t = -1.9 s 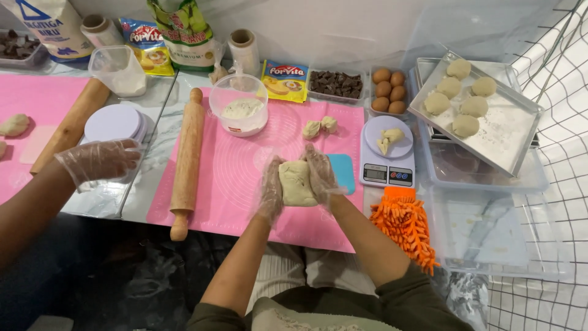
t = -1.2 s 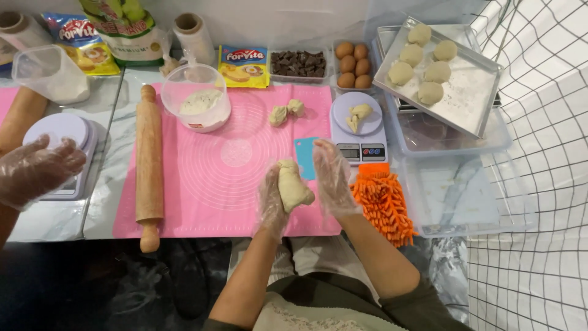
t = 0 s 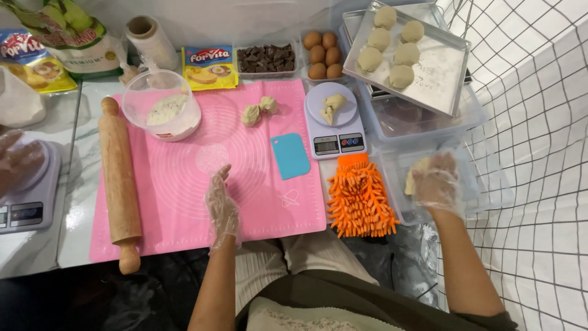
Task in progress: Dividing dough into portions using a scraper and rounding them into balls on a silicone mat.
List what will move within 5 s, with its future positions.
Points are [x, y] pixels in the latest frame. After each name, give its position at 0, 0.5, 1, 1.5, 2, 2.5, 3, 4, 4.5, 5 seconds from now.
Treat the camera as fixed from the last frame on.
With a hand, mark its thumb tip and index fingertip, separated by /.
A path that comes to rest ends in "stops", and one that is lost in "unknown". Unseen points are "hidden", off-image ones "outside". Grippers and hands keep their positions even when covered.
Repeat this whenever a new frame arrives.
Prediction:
blue plastic dough scraper: [290, 155] [290, 155] [288, 168] [289, 192] [360, 177] [424, 163] stops
small piece of dough: [333, 107] [333, 107] [333, 107] [333, 107] [333, 107] [333, 107] [329, 108] [238, 160] stops
left hand: [213, 175]/[227, 162] [203, 189]/[221, 174] [208, 187]/[225, 175] [207, 187]/[227, 178] [211, 188]/[229, 181] [215, 188]/[230, 181] [210, 188]/[230, 182] [185, 202]/[176, 193] [161, 192]/[153, 186] [170, 195]/[160, 188]
right hand: [414, 170]/[441, 153] [285, 170]/[276, 139] [281, 178]/[267, 134] [283, 206]/[277, 152] [404, 148]/[394, 148] [424, 135]/[412, 125] [323, 121]/[324, 100] [203, 101]/[204, 97] [138, 117]/[143, 96] [157, 95]/[153, 91]

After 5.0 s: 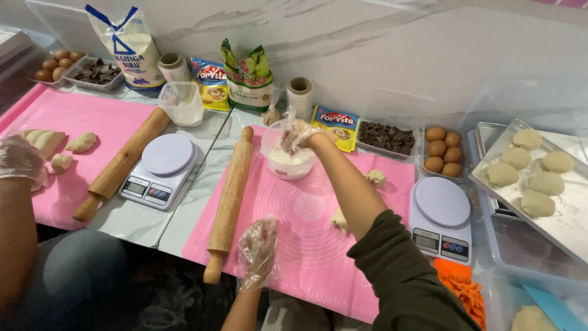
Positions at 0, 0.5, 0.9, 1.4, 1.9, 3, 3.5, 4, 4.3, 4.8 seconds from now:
small piece of dough: [340, 220] [340, 220] [340, 220] [340, 220] [340, 220] [346, 229] [342, 224] [333, 229] [324, 236] [318, 229]
left hand: [271, 227]/[271, 219] [267, 239]/[264, 230] [272, 223]/[265, 230] [272, 224]/[266, 231] [275, 223]/[271, 232] [278, 224]/[277, 229] stops
right hand: [287, 137]/[286, 133] [347, 187]/[341, 180] [378, 158]/[371, 157] [346, 162]/[339, 162] [344, 195]/[350, 193] [324, 229]/[340, 219] [323, 218]/[333, 218] [322, 227]/[330, 230] [318, 238]/[319, 237] [321, 229]/[321, 220]

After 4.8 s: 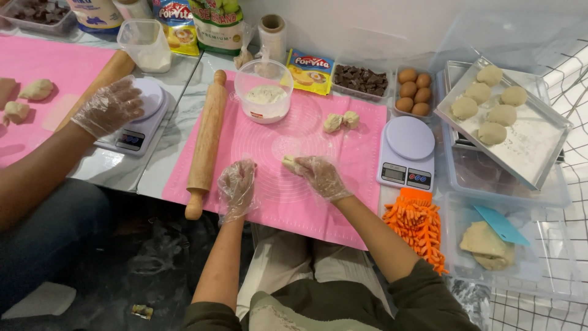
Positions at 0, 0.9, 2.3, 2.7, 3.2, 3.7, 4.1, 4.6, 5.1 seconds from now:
small piece of dough: [293, 165] [298, 159] [297, 146] [303, 151] [307, 158] [302, 169] stops
left hand: [252, 159]/[254, 164] [249, 159]/[253, 164] [301, 138]/[300, 142] [271, 140]/[303, 139] [305, 155]/[312, 150] [282, 147]/[314, 152] [290, 148]/[315, 151] [288, 146]/[301, 159] [283, 145]/[308, 149]
right hand: [296, 165]/[296, 157] [285, 159]/[293, 161] [323, 148]/[331, 121] [319, 149]/[313, 138] [304, 148]/[304, 142] [301, 165]/[300, 156] [293, 160]/[294, 163] [319, 149]/[315, 142] [304, 142]/[299, 160]

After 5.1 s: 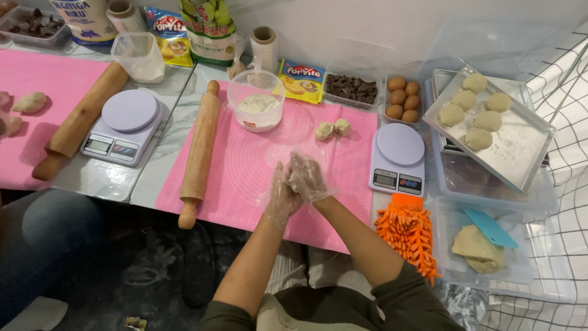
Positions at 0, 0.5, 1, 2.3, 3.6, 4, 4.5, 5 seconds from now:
small piece of dough: [294, 175] [298, 176] [305, 178] [297, 183] [299, 182] [300, 184] [298, 178] [295, 187]
left hand: [277, 154]/[301, 156] [296, 159]/[300, 166] [278, 163]/[306, 166] [292, 164]/[300, 173] [291, 165]/[306, 170] [299, 162]/[305, 165] [277, 167]/[305, 167] [291, 165]/[296, 173]
right hand: [297, 150]/[293, 168] [312, 155]/[307, 148] [312, 140]/[307, 161] [326, 154]/[313, 154] [298, 184]/[297, 171] [300, 167]/[302, 166] [303, 185]/[300, 170] [311, 162]/[308, 162]

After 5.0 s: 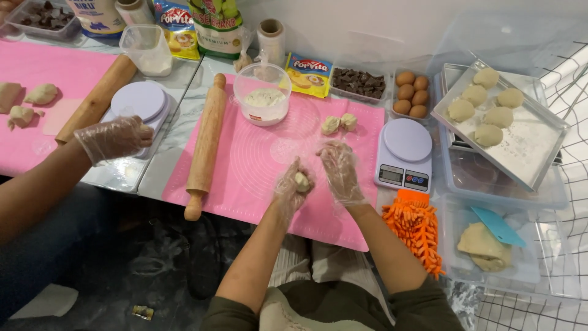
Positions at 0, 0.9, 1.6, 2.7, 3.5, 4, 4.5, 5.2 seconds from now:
small piece of dough: [301, 181] [298, 182] [302, 181] [303, 177] [302, 183] [308, 171] stops
left hand: [298, 159]/[303, 167] [292, 156]/[299, 169] [289, 163]/[313, 162] [297, 162]/[303, 163] [296, 164]/[302, 168] [292, 171]/[306, 168] [271, 193]/[278, 182] [206, 155]/[195, 155]
right hand: [317, 156]/[315, 156] [330, 157]/[325, 148] [302, 158]/[302, 149] [312, 167]/[311, 157] [308, 166]/[310, 154] [301, 173]/[306, 164] [313, 163]/[314, 161] [306, 171]/[306, 166]

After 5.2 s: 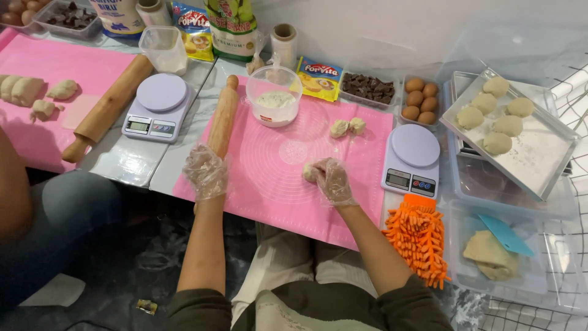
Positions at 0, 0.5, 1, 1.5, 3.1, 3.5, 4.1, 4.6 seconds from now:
wooden rolling pin: [220, 141] [213, 152] [290, 175] [302, 168] [302, 164] [300, 173] [300, 177] [303, 155]
left hand: [215, 152]/[205, 151] [220, 182]/[201, 180] [261, 206]/[252, 183] [272, 184]/[276, 163] [264, 153]/[264, 141] [268, 187]/[252, 145] [267, 168]/[255, 148] [266, 138]/[252, 119]
right hand: [312, 171]/[312, 167] [295, 182]/[301, 166] [329, 171]/[332, 148] [337, 162]/[341, 145] [364, 150]/[356, 143] [339, 171]/[346, 152] [339, 168]/[352, 154] [335, 133]/[345, 127]

